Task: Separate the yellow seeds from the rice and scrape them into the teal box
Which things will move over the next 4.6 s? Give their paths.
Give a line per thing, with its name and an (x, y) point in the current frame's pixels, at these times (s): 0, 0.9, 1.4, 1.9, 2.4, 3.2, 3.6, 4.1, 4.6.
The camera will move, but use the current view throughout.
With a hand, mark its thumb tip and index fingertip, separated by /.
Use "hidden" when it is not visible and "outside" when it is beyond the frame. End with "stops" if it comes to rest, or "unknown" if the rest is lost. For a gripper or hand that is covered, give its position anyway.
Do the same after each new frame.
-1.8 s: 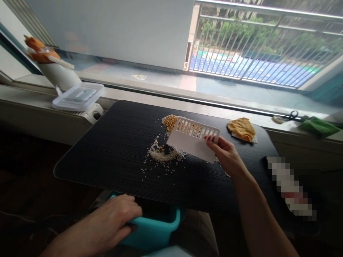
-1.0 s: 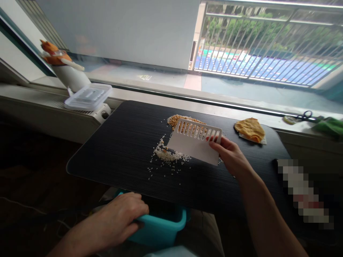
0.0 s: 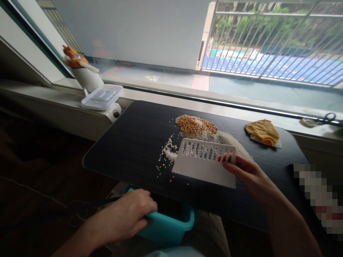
white slotted plastic scraper: (205, 162) (203, 149) (205, 145) (198, 149) (203, 153) (200, 163) (186, 164) (176, 180) (210, 156)
teal plastic box: (163, 218) (161, 218) (161, 218) (161, 217) (162, 219) (161, 220) (156, 220) (152, 219) (161, 220)
left hand: (141, 219)/(149, 224) (140, 220)/(147, 224) (141, 220)/(144, 225) (136, 224)/(143, 230) (140, 220)/(144, 226) (141, 220)/(146, 224) (135, 220)/(139, 224) (132, 218)/(135, 225) (142, 220)/(148, 223)
right hand: (222, 161)/(216, 160) (218, 152)/(214, 150) (219, 148)/(218, 146) (213, 149)/(211, 150) (221, 155)/(216, 154) (219, 165)/(214, 164) (204, 167)/(199, 166) (194, 174)/(190, 176) (228, 160)/(224, 157)

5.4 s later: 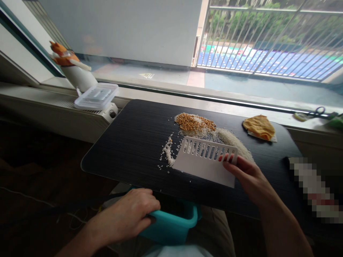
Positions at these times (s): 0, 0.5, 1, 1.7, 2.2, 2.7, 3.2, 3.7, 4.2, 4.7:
white slotted plastic scraper: (206, 161) (207, 164) (191, 175) (193, 137) (197, 143) (201, 150) (198, 156) (185, 164) (170, 166) (213, 151)
teal plastic box: (166, 218) (166, 219) (164, 218) (164, 217) (164, 217) (164, 217) (163, 217) (157, 217) (159, 217) (169, 217)
left hand: (146, 218)/(150, 223) (147, 217)/(152, 223) (144, 218)/(148, 224) (142, 217)/(148, 221) (143, 218)/(149, 221) (145, 215)/(150, 220) (145, 216)/(149, 221) (137, 215)/(140, 222) (141, 216)/(145, 219) (151, 219)/(155, 222)
right hand: (224, 161)/(219, 161) (226, 165)/(220, 165) (209, 169)/(204, 169) (205, 139)/(205, 136) (210, 144)/(208, 143) (217, 150)/(213, 149) (214, 156)/(210, 155) (203, 163)/(198, 164) (186, 181)/(178, 173) (221, 167)/(217, 160)

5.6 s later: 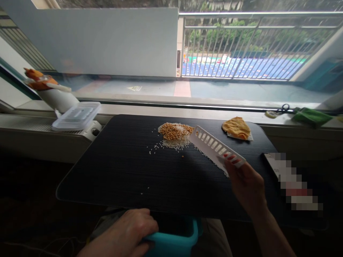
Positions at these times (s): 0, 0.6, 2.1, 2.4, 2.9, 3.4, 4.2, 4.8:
white slotted plastic scraper: (215, 150) (203, 208) (207, 147) (212, 150) (204, 149) (213, 155) (214, 157) (199, 162)
teal plastic box: (165, 234) (169, 245) (169, 239) (168, 239) (169, 241) (170, 242) (178, 249) (163, 255)
left hand: (144, 248)/(149, 248) (145, 249)/(149, 253) (147, 247)/(149, 254) (147, 247)/(149, 253) (146, 247)/(149, 253) outside outside outside
right hand: (226, 163)/(224, 158) (225, 207)/(219, 205) (219, 153)/(218, 154) (225, 158)/(223, 156) (218, 155)/(217, 154) (226, 161)/(225, 159) (228, 166)/(227, 163) (214, 168)/(211, 166)

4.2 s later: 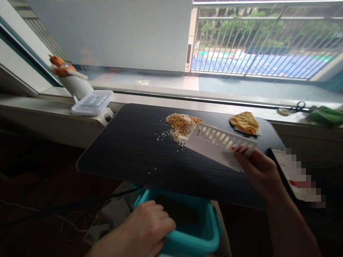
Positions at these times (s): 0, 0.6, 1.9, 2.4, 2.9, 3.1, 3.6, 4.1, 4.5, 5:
white slotted plastic scraper: (220, 146) (204, 149) (211, 141) (204, 129) (204, 135) (205, 138) (204, 142) (202, 148) (201, 155) (221, 162)
teal plastic box: (180, 221) (166, 224) hidden hidden (168, 211) (169, 212) (171, 215) (172, 215) (173, 216) (174, 220)
left hand: (157, 239)/(167, 244) (146, 238)/(161, 241) unknown
right hand: (233, 153)/(232, 152) (219, 155)/(216, 154) (221, 151)/(218, 146) (213, 133)/(211, 133) (214, 140)/(212, 138) (215, 142)/(212, 141) (214, 148)/(212, 145) (213, 155)/(210, 153) (214, 162)/(210, 159) (233, 175)/(233, 171)

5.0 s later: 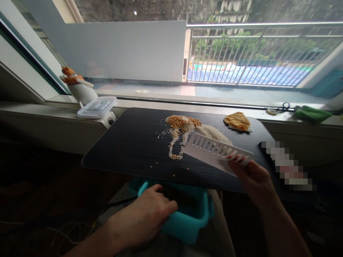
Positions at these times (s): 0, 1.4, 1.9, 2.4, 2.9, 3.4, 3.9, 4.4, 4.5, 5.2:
white slotted plastic scraper: (217, 153) (208, 154) (207, 155) (205, 153) (205, 151) (198, 155) (204, 148) (201, 148) stops
teal plastic box: (175, 210) (171, 205) (171, 206) (170, 203) (169, 202) (169, 203) stops
left hand: (162, 215)/(166, 221) (161, 205)/(163, 205) (161, 204)/(163, 206) (160, 203)/(162, 204) (159, 202)/(162, 203) (157, 202)/(160, 203) stops
right hand: (227, 163)/(227, 161) (221, 159)/(223, 153) (221, 159)/(224, 154) (218, 155)/(220, 150) (218, 154)/(221, 149) (212, 158)/(213, 153) (216, 150)/(218, 147) (214, 148)/(215, 145) stops

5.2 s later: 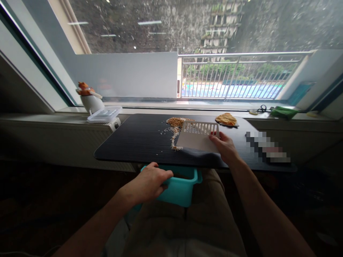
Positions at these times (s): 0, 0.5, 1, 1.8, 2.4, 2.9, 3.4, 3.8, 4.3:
white slotted plastic scraper: (198, 136) (196, 136) (197, 138) (175, 143) (179, 148) (196, 139) (200, 126) (198, 128) (196, 132)
teal plastic box: (173, 184) (173, 184) (172, 184) (151, 187) (151, 184) (163, 185) (169, 184) stops
left hand: (162, 185)/(167, 185) (162, 186)/(166, 186) (162, 186)/(166, 185) (139, 190)/(144, 190) (139, 187)/(145, 186) (152, 186)/(156, 186) (159, 183)/(162, 183) stops
right hand: (208, 135)/(210, 134) (205, 135)/(207, 134) (208, 137)/(209, 135) (187, 142)/(189, 141) (189, 150)/(192, 149) (204, 143)/(206, 141) (207, 129)/(210, 128) (207, 132)/(208, 130) (206, 135)/(207, 134)

